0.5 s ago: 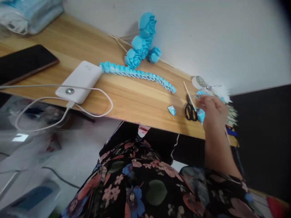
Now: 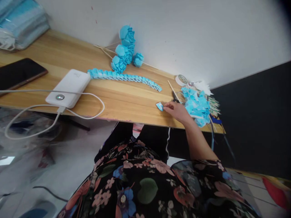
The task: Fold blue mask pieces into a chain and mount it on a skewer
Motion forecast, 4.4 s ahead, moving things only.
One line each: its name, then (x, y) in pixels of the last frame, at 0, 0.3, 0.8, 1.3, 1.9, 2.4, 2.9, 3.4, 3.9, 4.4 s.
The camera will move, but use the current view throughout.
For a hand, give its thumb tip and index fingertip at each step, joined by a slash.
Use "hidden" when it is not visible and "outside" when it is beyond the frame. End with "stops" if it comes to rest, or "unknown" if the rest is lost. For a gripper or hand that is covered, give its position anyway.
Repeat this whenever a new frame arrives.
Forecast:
small blue folded mask petal: (160, 107) (161, 104) (162, 94) (165, 83) (170, 76) (167, 79) (167, 77) (164, 79) stops
right hand: (164, 108)/(164, 108) (165, 106)/(165, 106) (164, 92)/(162, 92) (168, 85)/(168, 76) (173, 78)/(168, 73) (171, 79)/(169, 74) (167, 82)/(164, 83) (166, 83)/(164, 84) (166, 84)/(164, 85) (166, 84)/(164, 86)

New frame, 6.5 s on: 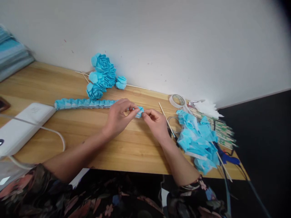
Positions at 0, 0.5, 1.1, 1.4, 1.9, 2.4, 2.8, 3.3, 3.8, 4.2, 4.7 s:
left hand: (138, 108)/(136, 112) (137, 111)/(135, 115) (138, 111)/(138, 115) (139, 112)/(139, 116) (139, 112)/(139, 116) (140, 112)/(138, 116) (137, 107)/(134, 112) (141, 114)/(138, 118) (141, 117)/(139, 119) (139, 113)/(136, 115) (139, 114)/(134, 117)
right hand: (142, 114)/(141, 116) (142, 116)/(140, 116) (142, 115)/(140, 121) (142, 115)/(142, 121) (142, 115)/(142, 122) (142, 116)/(143, 123) (148, 113)/(142, 121) (141, 116)/(140, 109) (144, 115)/(143, 108) (146, 113)/(145, 114) (142, 114)/(139, 115)

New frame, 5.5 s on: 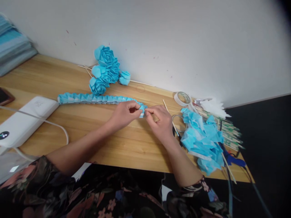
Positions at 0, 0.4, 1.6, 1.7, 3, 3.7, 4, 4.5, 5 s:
small blue folded mask petal: (142, 110) (142, 110) (134, 94) (133, 94) (139, 98) (141, 100) stops
left hand: (141, 111)/(136, 115) (141, 111)/(137, 115) (131, 94)/(129, 99) (131, 93)/(129, 99) (137, 101)/(134, 104) (139, 105)/(136, 107) stops
right hand: (147, 112)/(144, 114) (148, 111)/(145, 114) (120, 134)/(117, 136) (120, 133)/(115, 135) (152, 101)/(147, 98) (144, 108)/(140, 109) stops

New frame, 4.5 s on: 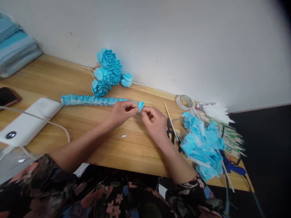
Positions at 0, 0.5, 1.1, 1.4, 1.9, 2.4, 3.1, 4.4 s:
right hand: (144, 113)/(141, 114) (144, 113)/(140, 114) (143, 113)/(140, 114) (144, 113)/(140, 115) (147, 109)/(144, 111) (148, 110)/(148, 115) (149, 111)/(145, 111) (145, 112)/(141, 115)

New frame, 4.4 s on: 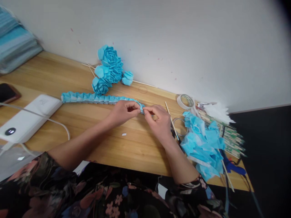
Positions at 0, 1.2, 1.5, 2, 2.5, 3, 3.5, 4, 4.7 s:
small blue folded mask petal: (141, 108) (142, 109) (144, 103) (146, 105) (144, 105) (145, 105) (145, 103) (144, 104) (142, 90)
left hand: (141, 111)/(137, 114) (142, 111)/(139, 115) (140, 109)/(139, 111) (141, 108)/(138, 110) (140, 108)/(137, 109) (140, 108)/(136, 111) (140, 108)/(140, 111) (139, 107)/(140, 108) (136, 95)/(137, 95)
right hand: (146, 110)/(142, 113) (147, 111)/(144, 114) (156, 104)/(152, 103) (148, 109)/(149, 114) (149, 108)/(147, 114) (146, 110)/(148, 116) (146, 109)/(145, 112) (144, 110)/(143, 112) (141, 96)/(140, 100)

